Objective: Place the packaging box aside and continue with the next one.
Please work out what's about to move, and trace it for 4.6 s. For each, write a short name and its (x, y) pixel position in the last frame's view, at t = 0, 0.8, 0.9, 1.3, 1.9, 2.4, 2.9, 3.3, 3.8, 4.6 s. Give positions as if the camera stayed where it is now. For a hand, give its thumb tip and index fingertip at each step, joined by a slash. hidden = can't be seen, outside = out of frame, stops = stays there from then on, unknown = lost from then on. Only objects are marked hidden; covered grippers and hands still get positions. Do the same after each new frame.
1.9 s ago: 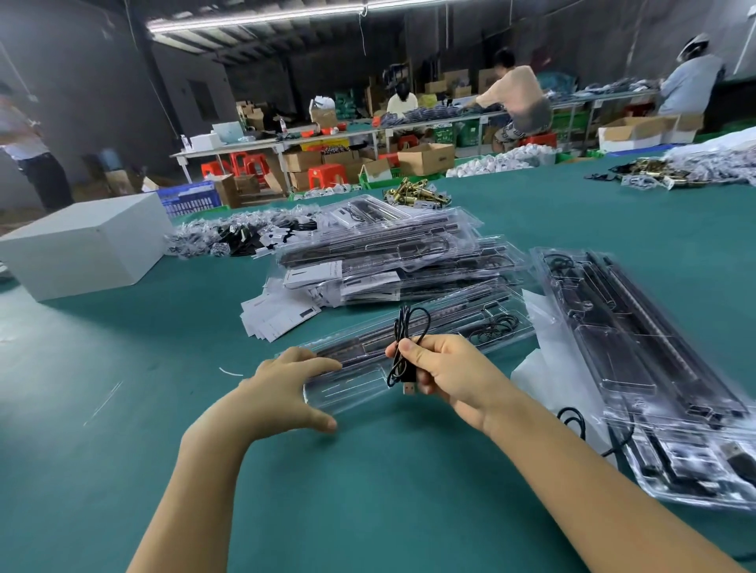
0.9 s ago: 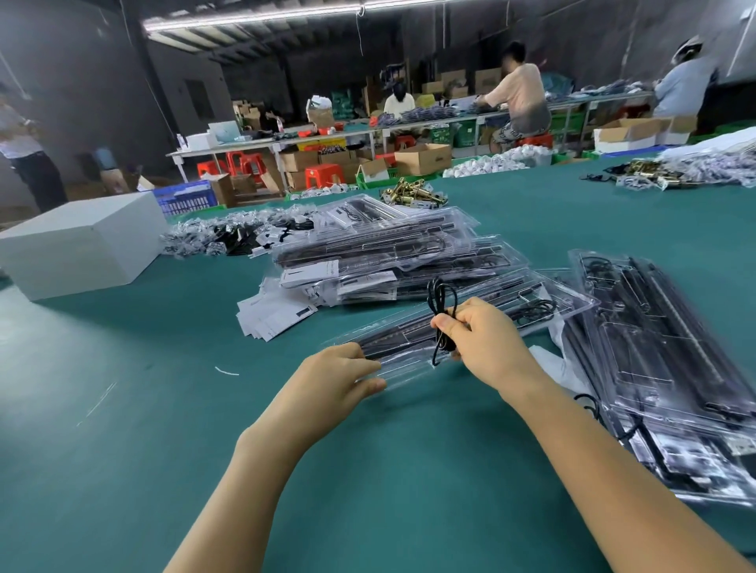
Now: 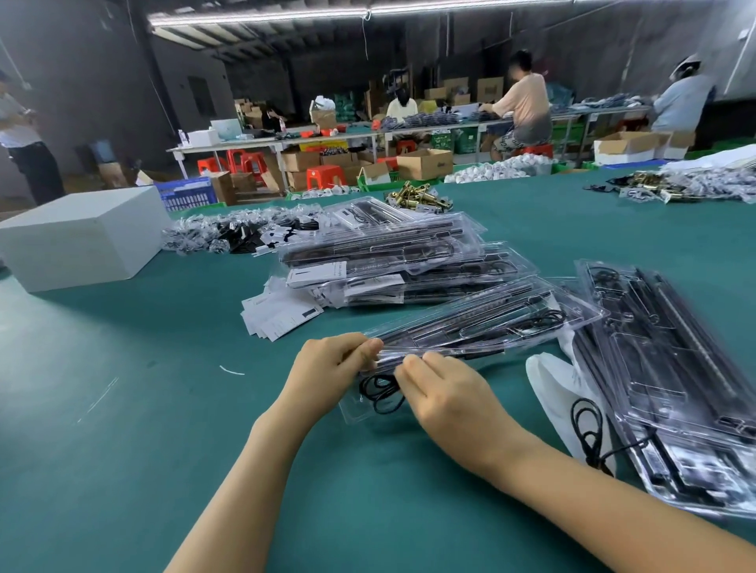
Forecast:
left hand: (376, 340)/(370, 366) (382, 353)/(372, 375) (385, 363)/(377, 374) (385, 414)/(369, 397) (380, 407)/(378, 408) (380, 377)/(377, 385) (395, 411)/(378, 396) (313, 366)/(336, 390) (290, 327)/(280, 328) (243, 330)/(249, 320)
right hand: (427, 368)/(413, 380) (436, 410)/(433, 413) (440, 414)/(435, 417) (446, 434)/(432, 421) (434, 401)/(413, 403) (440, 409)/(423, 409) (443, 439)/(418, 389) (423, 407)/(396, 359) (424, 397)/(398, 364) (419, 393)/(396, 364)

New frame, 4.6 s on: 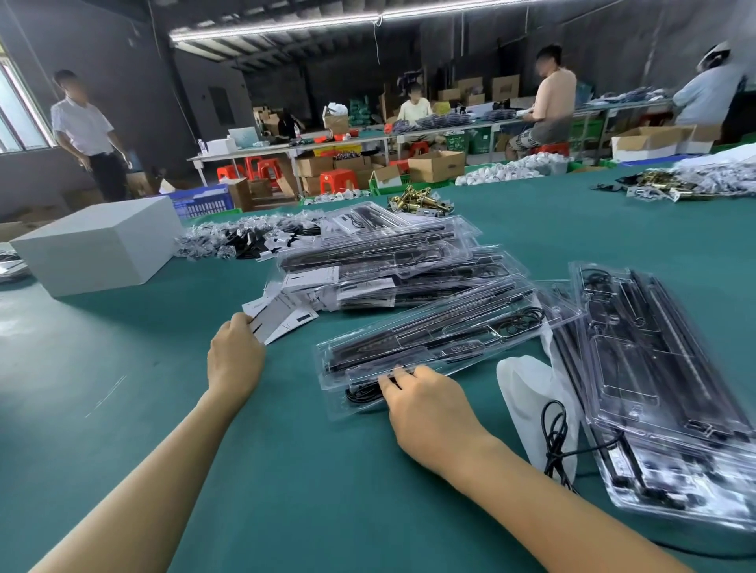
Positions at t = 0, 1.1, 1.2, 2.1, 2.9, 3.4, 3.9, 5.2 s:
white instruction card: (272, 315) (385, 424) (383, 419) (347, 390) (361, 386) (366, 379) (372, 380) (373, 374)
left hand: (237, 333)/(243, 324) (352, 394)/(365, 389) (349, 396)/(362, 389) (310, 397)/(300, 390) (333, 388)/(318, 385) (333, 378)/(323, 381) (345, 385)/(331, 387) (345, 372)/(349, 388)
right hand: (398, 395)/(378, 366) (401, 408)/(374, 362) (407, 404)/(374, 362) (426, 399)/(376, 362) (403, 418)/(399, 380) (411, 412)/(397, 375) (408, 391)/(394, 380) (389, 405)/(395, 408)

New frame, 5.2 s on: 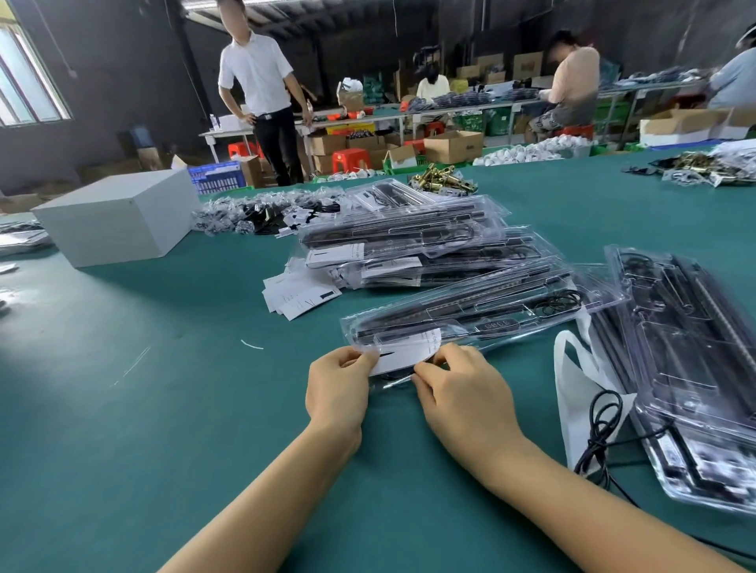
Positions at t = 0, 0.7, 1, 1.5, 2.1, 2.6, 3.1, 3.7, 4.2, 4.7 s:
clear blister pack with lamp: (470, 313) (481, 311) (482, 311) (481, 311) (483, 311) (491, 310) (474, 295) (493, 233) (497, 242) (480, 265)
coiled black USB cable: hidden hidden hidden hidden hidden hidden hidden (427, 315) (422, 319) (417, 329)
white instruction card: (405, 352) (416, 350) (415, 352) (423, 354) (422, 353) (426, 347) (437, 337) (453, 325) (445, 331) (441, 337)
left hand: (374, 349)/(379, 366) (383, 349)/(371, 360) (383, 351)/(376, 367) (345, 377)/(354, 369) (366, 367)/(366, 370) (377, 350)/(381, 362) (387, 351)/(389, 343) (408, 354)/(393, 339) (395, 361)/(388, 339) (392, 368)/(383, 350)
right hand: (420, 384)/(426, 387) (446, 406)/(444, 396) (438, 388)/(441, 390) (436, 386)/(445, 399) (432, 370)/(442, 395) (422, 366)/(436, 364) (436, 316)/(467, 368) (434, 329)/(437, 317) (429, 336)/(434, 328) (428, 342)/(430, 339)

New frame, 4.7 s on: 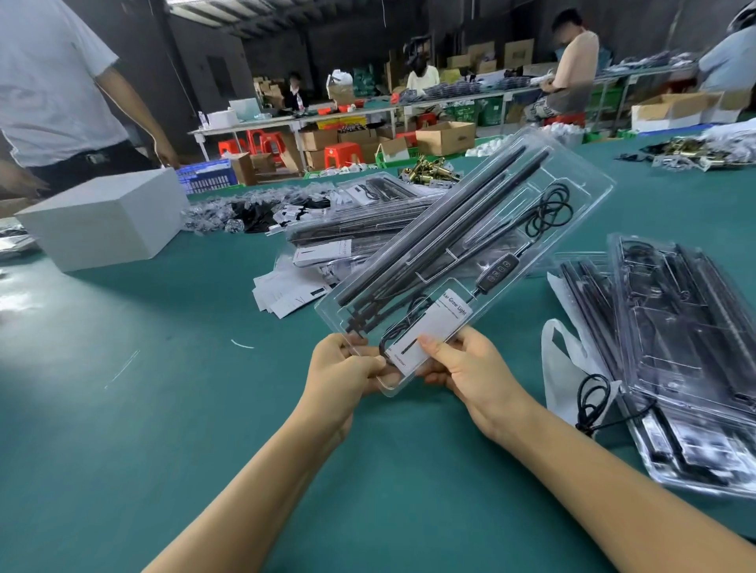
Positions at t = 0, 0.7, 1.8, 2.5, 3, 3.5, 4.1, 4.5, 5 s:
clear blister pack with lamp: (467, 258) (474, 254) (459, 280) (469, 289) (442, 294) (443, 297) (467, 245) (470, 236) (470, 259)
white instruction card: (430, 331) (441, 318) (427, 321) (452, 324) (440, 327) (441, 335) (449, 315) stops
left hand: (381, 363)/(372, 345) (402, 350)/(399, 351) (376, 322)/(395, 340) (393, 337)/(426, 358) (393, 363)/(400, 366) (394, 376)/(403, 379) (390, 358)/(391, 358) (390, 353)/(389, 353) (384, 337)/(389, 346)
right hand: (417, 336)/(419, 333) (421, 329)/(428, 314) (399, 365)/(416, 326) (400, 347)/(429, 347) (403, 367)/(392, 362) (404, 353)/(404, 363) (402, 353)/(417, 334) (400, 350)/(415, 332) (409, 331)/(411, 328)

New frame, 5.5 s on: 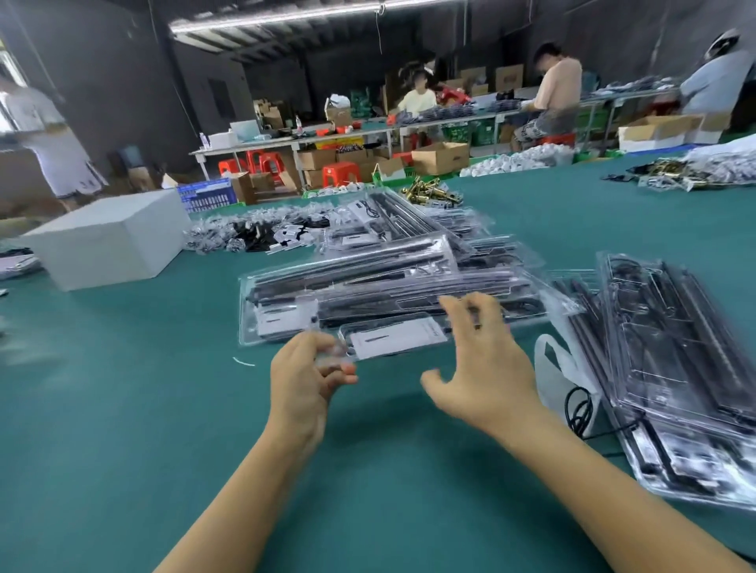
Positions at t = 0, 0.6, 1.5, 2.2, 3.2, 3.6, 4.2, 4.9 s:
clear blister pack with lamp: (437, 312) (478, 194) (438, 305) (389, 364) (363, 360) (333, 369) stops
coiled black USB cable: hidden hidden (534, 299) (488, 358) hidden hidden hidden hidden
white label backing sheet: (562, 380) (562, 380) (562, 380) (562, 380) (507, 360) (430, 363) (393, 311) (388, 334)
barcode sticker: hidden hidden hidden hidden hidden hidden (349, 306) (358, 324)
left hand: (330, 342)/(336, 348) (316, 327)/(331, 352) (270, 317)/(308, 330) (274, 369)/(280, 375) (268, 355)/(262, 352) (397, 354)/(397, 354) (355, 322)/(365, 310) (368, 353)/(374, 338)
right hand: (425, 369)/(439, 305) (516, 271)/(513, 261) (476, 303)/(454, 317) (401, 368)/(380, 427) (496, 298)/(491, 309) (450, 310)/(445, 305) (390, 367)/(398, 330) (448, 339)/(429, 327)

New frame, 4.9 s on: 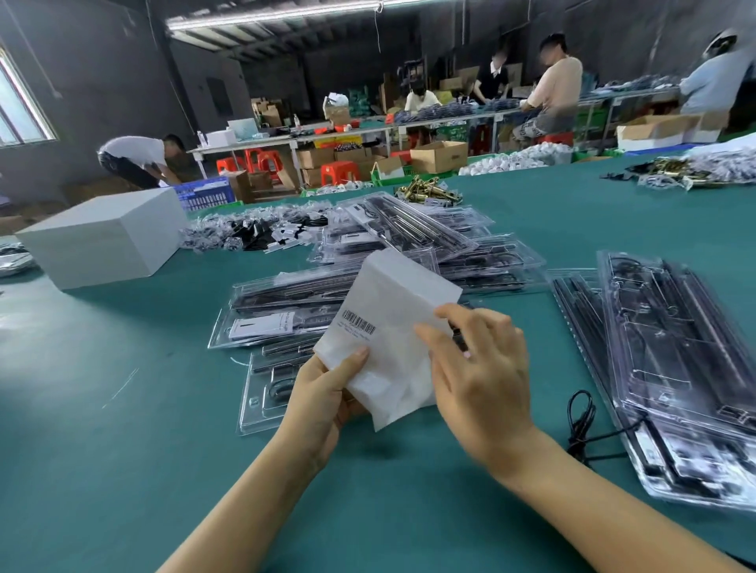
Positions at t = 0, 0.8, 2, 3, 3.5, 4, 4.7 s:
white label backing sheet: (387, 334) (426, 359) (437, 384) (516, 401) (513, 397) (501, 398) (501, 398)
barcode sticker: (357, 324) (382, 356) hidden (367, 294) (327, 326) (324, 346) (301, 379)
left hand: (368, 353)/(373, 338) (406, 366)/(416, 365) (394, 369)/(404, 361) (422, 434)/(422, 425) (389, 406)/(379, 427) (311, 351)/(310, 354) (287, 373)/(279, 389)
right hand: (449, 339)/(429, 327) (404, 361)/(407, 361) (455, 311)/(451, 315) (375, 291)/(381, 279) (340, 320)/(342, 324) (335, 334)/(336, 344) (310, 362)/(318, 370)

